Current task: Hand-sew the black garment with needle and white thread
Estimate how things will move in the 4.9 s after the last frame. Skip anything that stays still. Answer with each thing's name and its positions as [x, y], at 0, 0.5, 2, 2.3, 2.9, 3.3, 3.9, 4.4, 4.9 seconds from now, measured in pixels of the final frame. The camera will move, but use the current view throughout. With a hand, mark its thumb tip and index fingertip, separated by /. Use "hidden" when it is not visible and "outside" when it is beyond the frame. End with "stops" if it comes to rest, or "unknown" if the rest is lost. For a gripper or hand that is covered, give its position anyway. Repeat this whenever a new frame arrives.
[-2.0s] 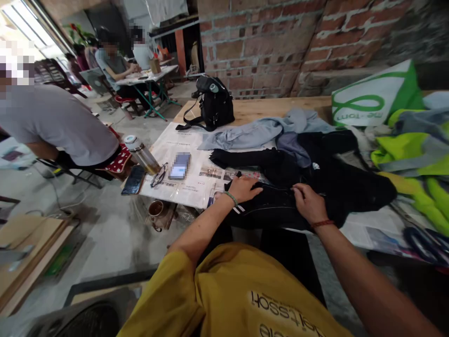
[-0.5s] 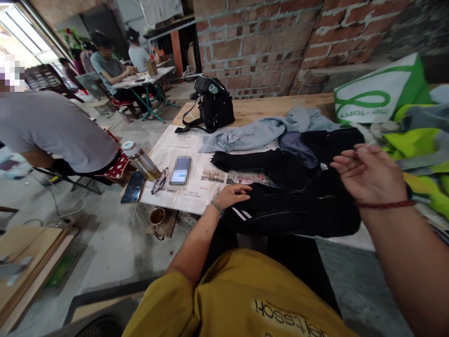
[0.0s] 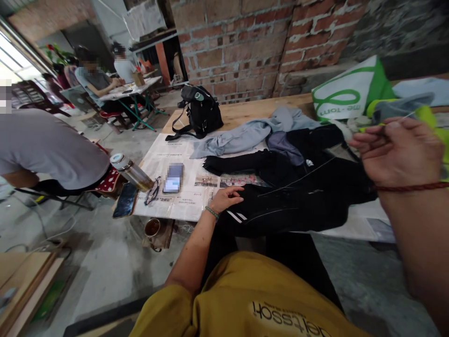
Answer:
needle with white thread: [379, 125] [343, 149] [254, 202] [252, 200] [253, 199] [254, 202] [254, 196] [251, 191] [255, 185]
left hand: [243, 200]/[244, 190] [250, 201]/[249, 194] [250, 202]/[253, 201] stops
right hand: [379, 126]/[387, 124] [356, 150]/[348, 148] [258, 205]/[258, 208] [256, 204]/[256, 207] [257, 203]/[254, 201] [258, 205]/[258, 209] [265, 183]/[264, 188] [253, 189]/[251, 192] [254, 187]/[254, 189]

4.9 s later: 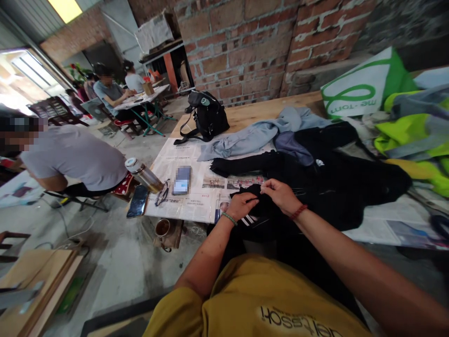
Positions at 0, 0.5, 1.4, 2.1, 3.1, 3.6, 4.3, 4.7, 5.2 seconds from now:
needle with white thread: [262, 186] [270, 172] [316, 132] [263, 189] [259, 192] [260, 189] [258, 190] [256, 191] [254, 195]
right hand: [261, 189]/[261, 190] [269, 172]/[272, 172] [317, 137]/[307, 135] [267, 191]/[260, 189] [264, 193]/[257, 197] [258, 192]/[258, 191] [256, 190]/[265, 196] [258, 188]/[258, 195] [256, 202]/[252, 196]

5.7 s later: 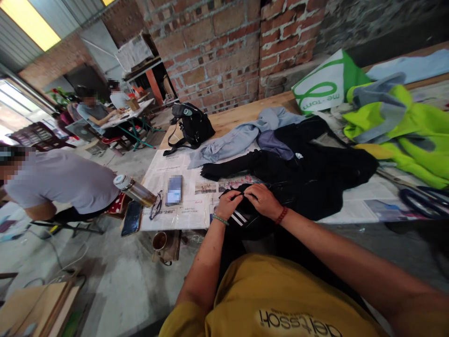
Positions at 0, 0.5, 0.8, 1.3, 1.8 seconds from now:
needle with white thread: [243, 194] [243, 193] [244, 191] [255, 165] [291, 147]
right hand: [246, 194]/[245, 197] [245, 192]/[244, 194] [247, 189]/[245, 193] [255, 163]/[257, 165] [289, 147]/[290, 148]

